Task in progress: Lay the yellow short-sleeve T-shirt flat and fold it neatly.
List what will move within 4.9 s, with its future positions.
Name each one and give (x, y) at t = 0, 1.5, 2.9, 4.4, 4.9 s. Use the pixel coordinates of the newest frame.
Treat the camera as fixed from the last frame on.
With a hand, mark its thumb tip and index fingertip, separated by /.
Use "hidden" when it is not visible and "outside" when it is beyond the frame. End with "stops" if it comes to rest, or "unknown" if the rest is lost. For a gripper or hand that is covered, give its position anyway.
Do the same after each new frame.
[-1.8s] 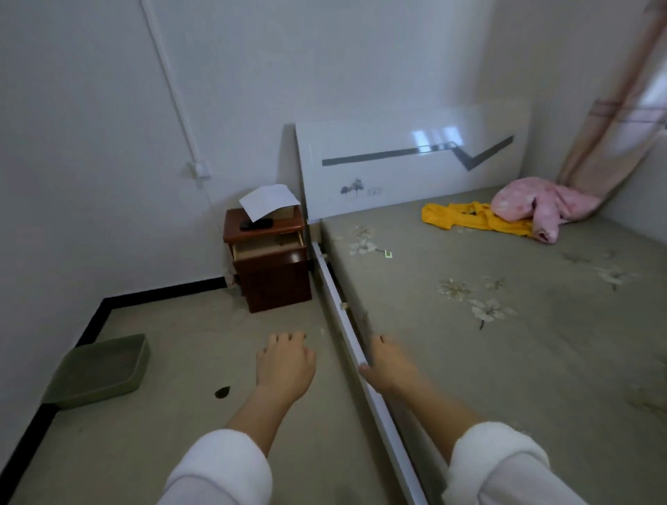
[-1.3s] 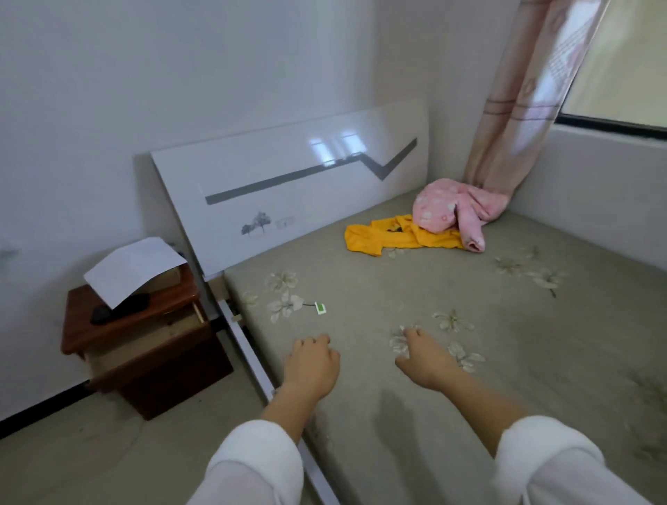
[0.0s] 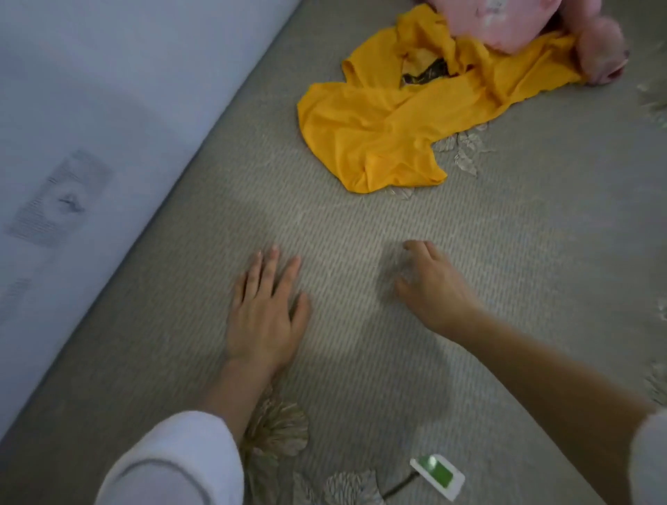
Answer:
yellow short-sleeve T-shirt: (417, 107) (527, 377) outside outside (585, 402)
left hand: (305, 291)/(293, 254) outside unknown
right hand: (395, 273)/(404, 239) outside unknown

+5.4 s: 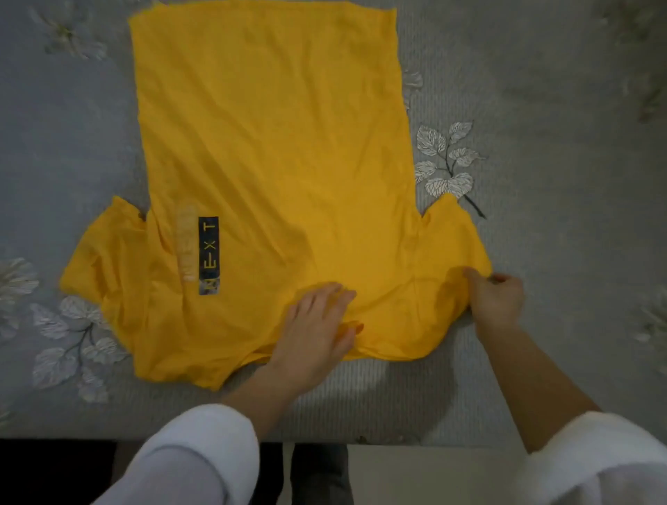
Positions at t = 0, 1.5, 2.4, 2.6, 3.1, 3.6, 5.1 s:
yellow short-sleeve T-shirt: (279, 198) (277, 203) (247, 211) (261, 207) (272, 205) (275, 195) (283, 199)
left hand: (355, 322)/(352, 288) (213, 319)/(218, 295) outside (191, 295)/(187, 281) (222, 404)/(232, 332) (229, 354)/(236, 340) (170, 108)/(157, 85)
right hand: (463, 272)/(485, 276) (323, 298)/(322, 246) (252, 312)/(253, 260) (256, 313)/(254, 261) (326, 365)/(331, 301) (365, 345)/(347, 327) (349, 65)/(360, 64)

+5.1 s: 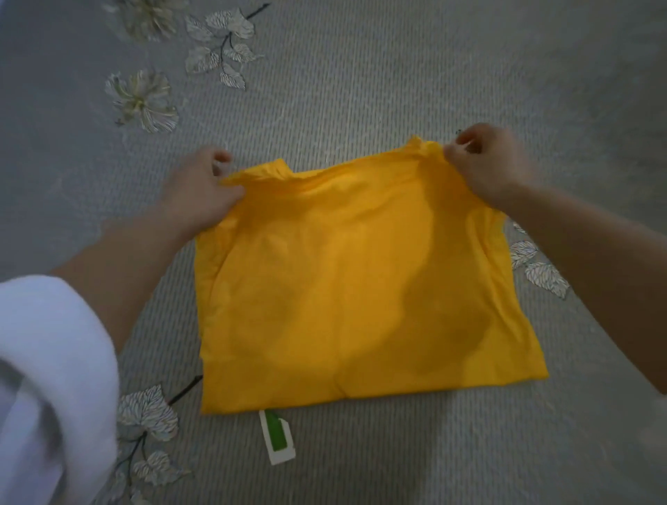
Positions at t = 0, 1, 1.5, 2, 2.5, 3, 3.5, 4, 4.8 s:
yellow short-sleeve T-shirt: (360, 286) (361, 280) (382, 328) (371, 331) (288, 349) (293, 343) (289, 348) (286, 339) (358, 387)
left hand: (243, 187)/(229, 161) (229, 359)/(189, 343) (258, 437)/(208, 387) (328, 403)/(301, 348) (193, 364)/(238, 360) (242, 411)/(225, 352) (237, 408)/(228, 355) (238, 423)/(216, 396) (285, 362)/(254, 324)
right hand: (447, 141)/(455, 136) (505, 353)/(520, 374) (555, 405)/(556, 396) (519, 350)/(529, 347) (249, 404)/(244, 391) (306, 288)/(328, 291) (272, 240)/(277, 227) (301, 310)/(290, 311) (452, 427)/(468, 442)

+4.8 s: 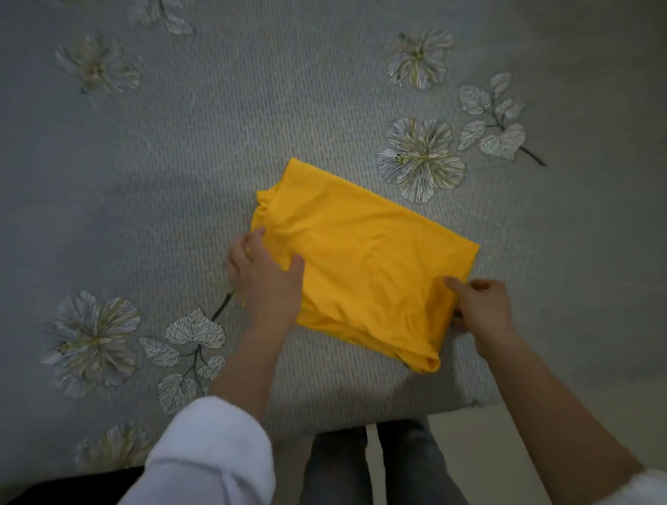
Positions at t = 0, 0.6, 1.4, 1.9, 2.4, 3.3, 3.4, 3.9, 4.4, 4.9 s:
yellow short-sleeve T-shirt: (363, 266) (419, 291) hidden hidden outside outside outside outside outside outside
left hand: (298, 256)/(264, 234) (320, 259)/(296, 236) outside outside outside outside outside outside outside outside
right hand: (442, 278)/(458, 289) (473, 298)/(465, 305) outside outside outside outside outside outside outside outside

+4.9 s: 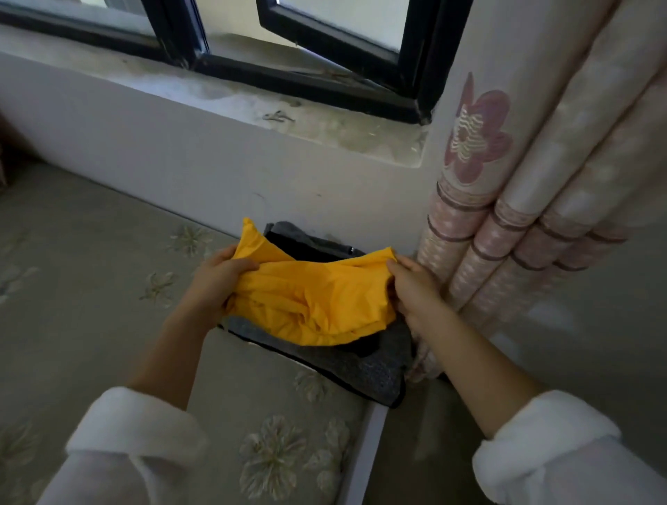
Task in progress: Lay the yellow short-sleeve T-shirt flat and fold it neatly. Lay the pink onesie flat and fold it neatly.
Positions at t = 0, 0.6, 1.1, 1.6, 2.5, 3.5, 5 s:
yellow short-sleeve T-shirt: (313, 298) (305, 258) (303, 264) (302, 278) outside hidden hidden
left hand: (258, 262)/(261, 247) (256, 285)/(236, 284) (238, 286)/(222, 271) (289, 320)/(262, 294) outside unknown
right hand: (386, 259)/(389, 251) (354, 293)/(357, 301) (359, 326)/(375, 315) (340, 360)/(351, 309) outside unknown

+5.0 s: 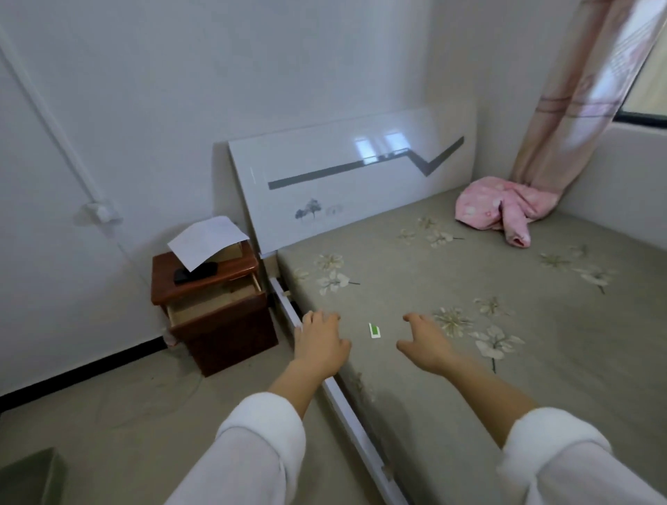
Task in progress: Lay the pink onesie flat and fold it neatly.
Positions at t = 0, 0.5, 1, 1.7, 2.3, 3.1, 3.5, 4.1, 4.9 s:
pink patterned onesie: (500, 204) (500, 204) (500, 204) (500, 204) (500, 204) (476, 218) (463, 225) (412, 254) (380, 282)
left hand: (344, 336)/(336, 312) (357, 243)/(355, 234) (374, 234)/(378, 230) (418, 243)/(419, 234) (418, 243)/(420, 236) (417, 243)/(419, 237) (417, 243)/(419, 236) (385, 267)/(390, 262) (372, 249)/(378, 250)
right hand: (398, 341)/(407, 316) (386, 242)/(397, 233) (399, 241)/(412, 240) (434, 254)/(443, 253) (466, 228)/(477, 211) unknown

